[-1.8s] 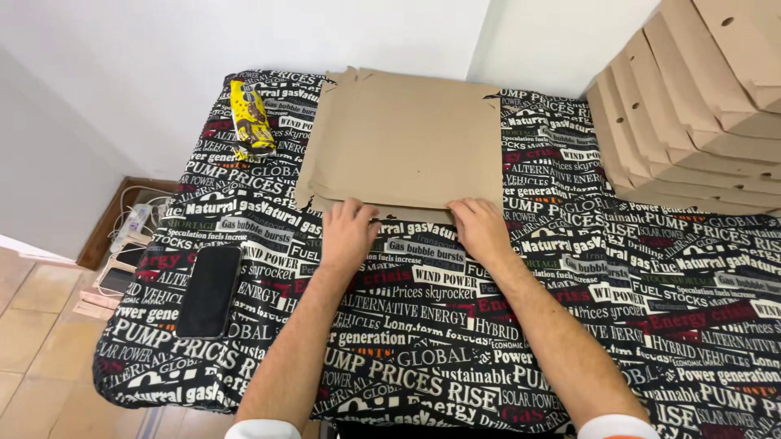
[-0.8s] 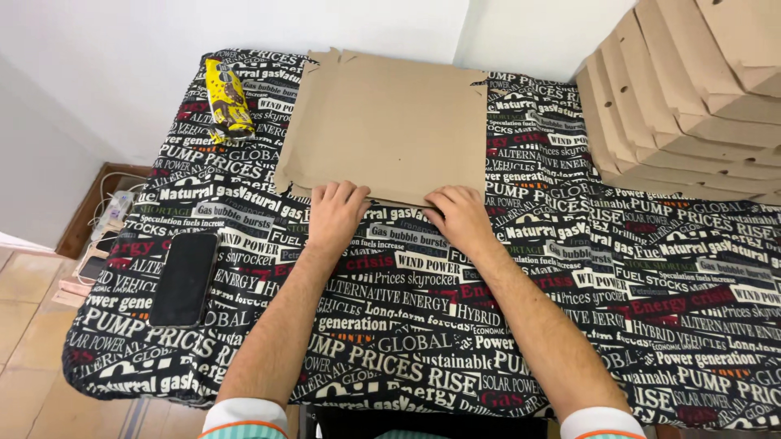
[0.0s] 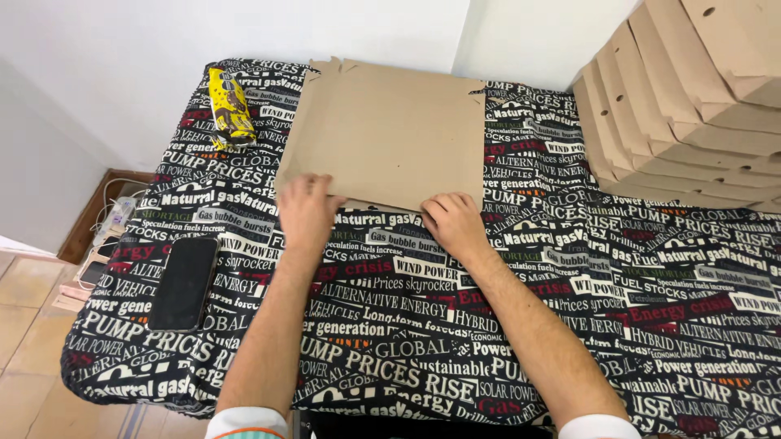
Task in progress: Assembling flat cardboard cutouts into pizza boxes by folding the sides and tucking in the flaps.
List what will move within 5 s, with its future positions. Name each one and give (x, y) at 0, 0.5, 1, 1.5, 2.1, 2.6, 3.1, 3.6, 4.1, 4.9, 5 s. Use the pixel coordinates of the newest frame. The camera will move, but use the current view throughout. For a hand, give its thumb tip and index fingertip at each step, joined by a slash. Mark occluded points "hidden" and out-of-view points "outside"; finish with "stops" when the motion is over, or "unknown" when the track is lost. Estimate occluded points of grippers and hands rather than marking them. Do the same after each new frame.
brown cardboard pizza box cutout: (387, 134) (387, 132) (386, 131) (388, 130) (401, 132) (424, 140) (426, 144) (426, 154) (432, 158) (423, 160) (426, 161)
left hand: (344, 198)/(329, 178) (294, 188)/(274, 168) (288, 191)/(270, 180) (316, 188)/(290, 176) (293, 189)/(290, 174) (331, 214)/(331, 182) (338, 214)/(333, 186) (331, 224)/(340, 200) (337, 218)/(352, 211) (385, 245)/(382, 241) (396, 250)/(391, 248)
right hand: (421, 213)/(423, 207) (425, 206)/(425, 203) (428, 203)/(427, 201) (430, 203)/(431, 199) (449, 203)/(447, 197) (468, 210)/(468, 201) (432, 218)/(421, 208) (429, 221)/(424, 216) (425, 226)/(436, 210) (414, 256)/(425, 228) (419, 264)/(429, 241)

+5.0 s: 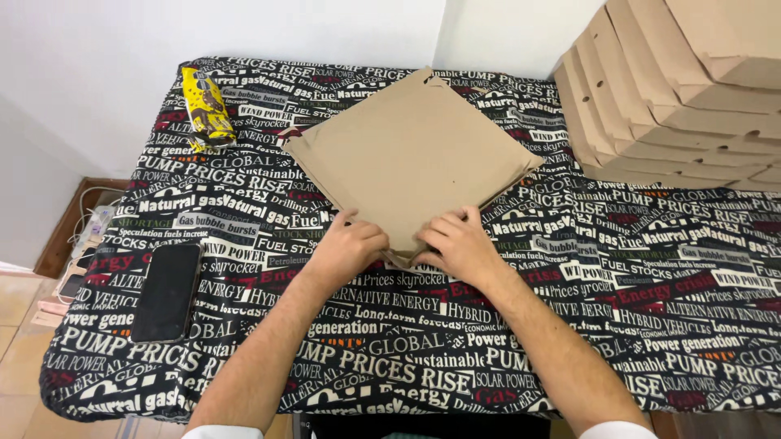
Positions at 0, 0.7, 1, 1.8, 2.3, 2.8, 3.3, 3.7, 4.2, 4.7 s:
brown cardboard pizza box cutout: (412, 156) (433, 164) (435, 164) (433, 166) (433, 164) (430, 164) (430, 163) (431, 163) (441, 158) (456, 160)
left hand: (386, 248)/(381, 246) (412, 257)/(413, 239) (417, 245)/(417, 241) (421, 244)/(418, 241) (422, 243)/(418, 241) (421, 244)/(417, 241) (434, 292)/(432, 245) (432, 284)/(434, 248) (425, 271)/(416, 257) (406, 264)/(393, 259)
right hand: (410, 260)/(419, 237) (452, 281)/(463, 264) (460, 286)/(467, 271) (459, 275)/(459, 272) (446, 261)/(445, 243) (437, 253)/(440, 235) (489, 244)/(471, 229) (479, 242)/(472, 234) (458, 245)/(460, 237) (452, 247)/(453, 232)

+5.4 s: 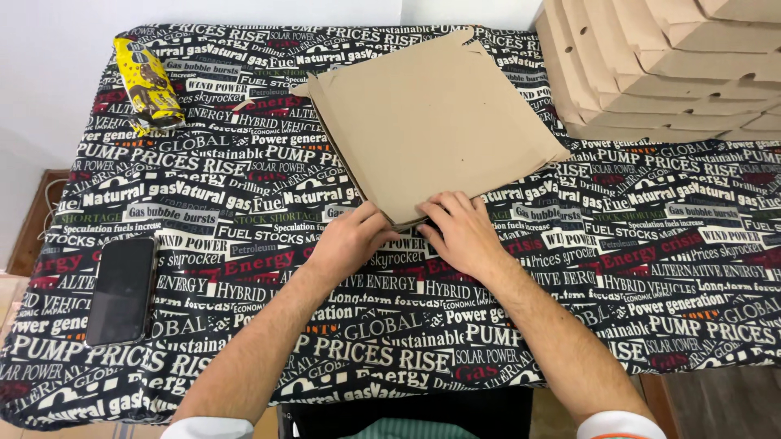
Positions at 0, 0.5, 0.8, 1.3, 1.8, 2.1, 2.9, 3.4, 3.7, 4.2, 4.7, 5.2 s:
brown cardboard pizza box cutout: (427, 124) (395, 138) (409, 136) (421, 140) (418, 134) (427, 133) (432, 136) (424, 141) (390, 150) (356, 143) (357, 139) (357, 136)
left hand: (396, 232)/(384, 229) (315, 200)/(313, 189) (392, 226)/(385, 216) (366, 218)/(360, 206) (353, 214)/(345, 204) (405, 227)/(408, 217) (354, 225)/(358, 214) (339, 213)/(350, 196) (334, 239)/(340, 214) (364, 257)/(366, 231) (378, 245)/(371, 233) (387, 221)/(372, 220)
right hand: (420, 227)/(421, 209) (419, 238)/(433, 236) (416, 231)/(422, 208) (428, 231)/(454, 224) (439, 223)/(453, 210) (415, 230)/(422, 216) (424, 224)/(430, 209) (414, 237)/(423, 230) (411, 250)/(423, 233) (401, 265)/(414, 230) (410, 253)/(419, 243) (406, 244)/(408, 221)

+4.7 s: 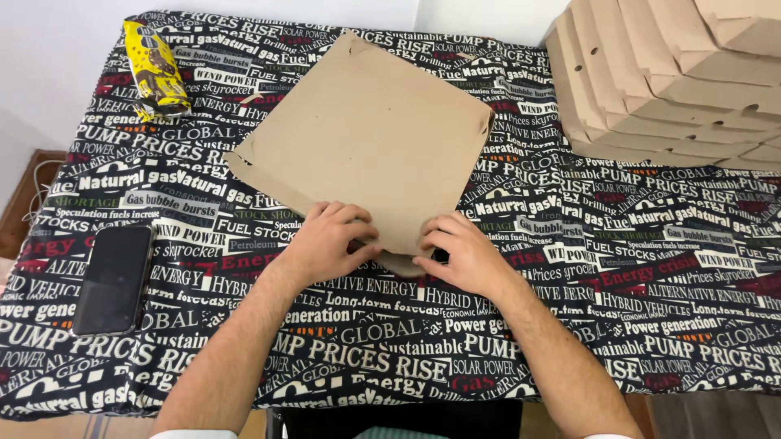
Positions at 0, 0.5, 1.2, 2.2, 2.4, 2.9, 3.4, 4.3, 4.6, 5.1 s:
brown cardboard pizza box cutout: (369, 141) (368, 139) (365, 136) (366, 138) (365, 137) (387, 135) (394, 131) stops
left hand: (381, 249)/(375, 237) (392, 226)/(377, 224) (392, 226)/(379, 224) (396, 261)/(392, 226) (401, 283)/(401, 246) (398, 257)/(378, 255) (395, 251)/(373, 251) (383, 240)/(380, 214) (330, 190)/(329, 182) (386, 218)/(383, 215)
right hand: (414, 260)/(423, 250) (411, 250)/(413, 228) (385, 244)/(398, 201) (454, 229)/(430, 199) (433, 233)/(429, 208) (423, 235)/(426, 213) (425, 230)/(420, 205) (423, 228)/(425, 204) (395, 262)/(402, 240) (440, 234)/(447, 225)

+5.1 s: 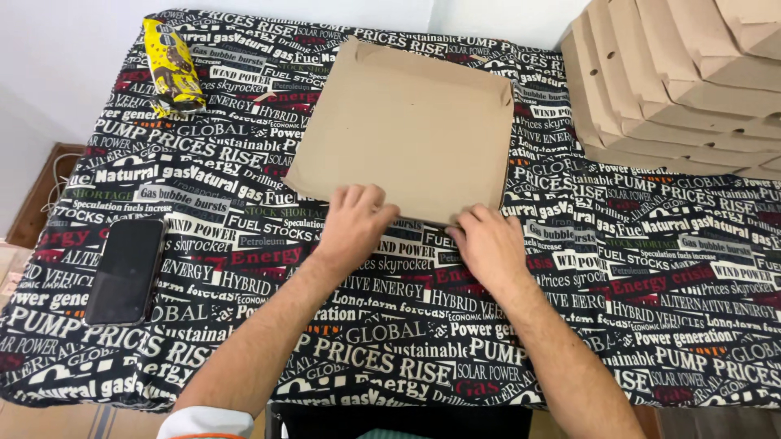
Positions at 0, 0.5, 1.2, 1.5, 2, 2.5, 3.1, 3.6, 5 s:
brown cardboard pizza box cutout: (409, 132) (433, 131) (416, 142) stops
left hand: (394, 217)/(391, 214) (383, 222)/(383, 215) (380, 236)/(379, 220) (379, 241)/(376, 218) (384, 234)/(379, 215) (383, 241)/(378, 214) (392, 234)/(381, 215) (402, 224)/(383, 214) (395, 217)/(390, 206)
right hand: (447, 235)/(454, 226) (444, 221)/(451, 206) (428, 252)/(450, 229) (422, 262)/(434, 238) (426, 263)/(428, 249) (425, 265)/(429, 250) (425, 265)/(429, 248) (430, 262)/(427, 254) (422, 252)/(432, 249)

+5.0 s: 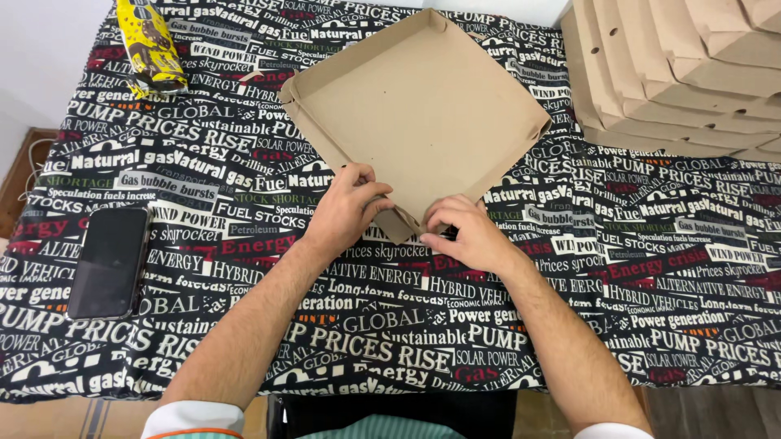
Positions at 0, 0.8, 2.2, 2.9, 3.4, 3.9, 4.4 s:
brown cardboard pizza box cutout: (415, 122) (416, 122) (421, 124) (443, 122) (421, 124) stops
left hand: (393, 203)/(387, 191) (382, 232)/(383, 182) (404, 208)/(405, 211) (410, 222)/(402, 207) (388, 206)/(381, 202) (393, 201)/(388, 198) (393, 203)/(389, 200)
right hand: (421, 239)/(430, 235) (408, 231)/(422, 210) (435, 217)/(439, 206) (417, 237)/(420, 225) (416, 244)/(437, 230) (416, 237)/(435, 239) (411, 224)/(428, 223)

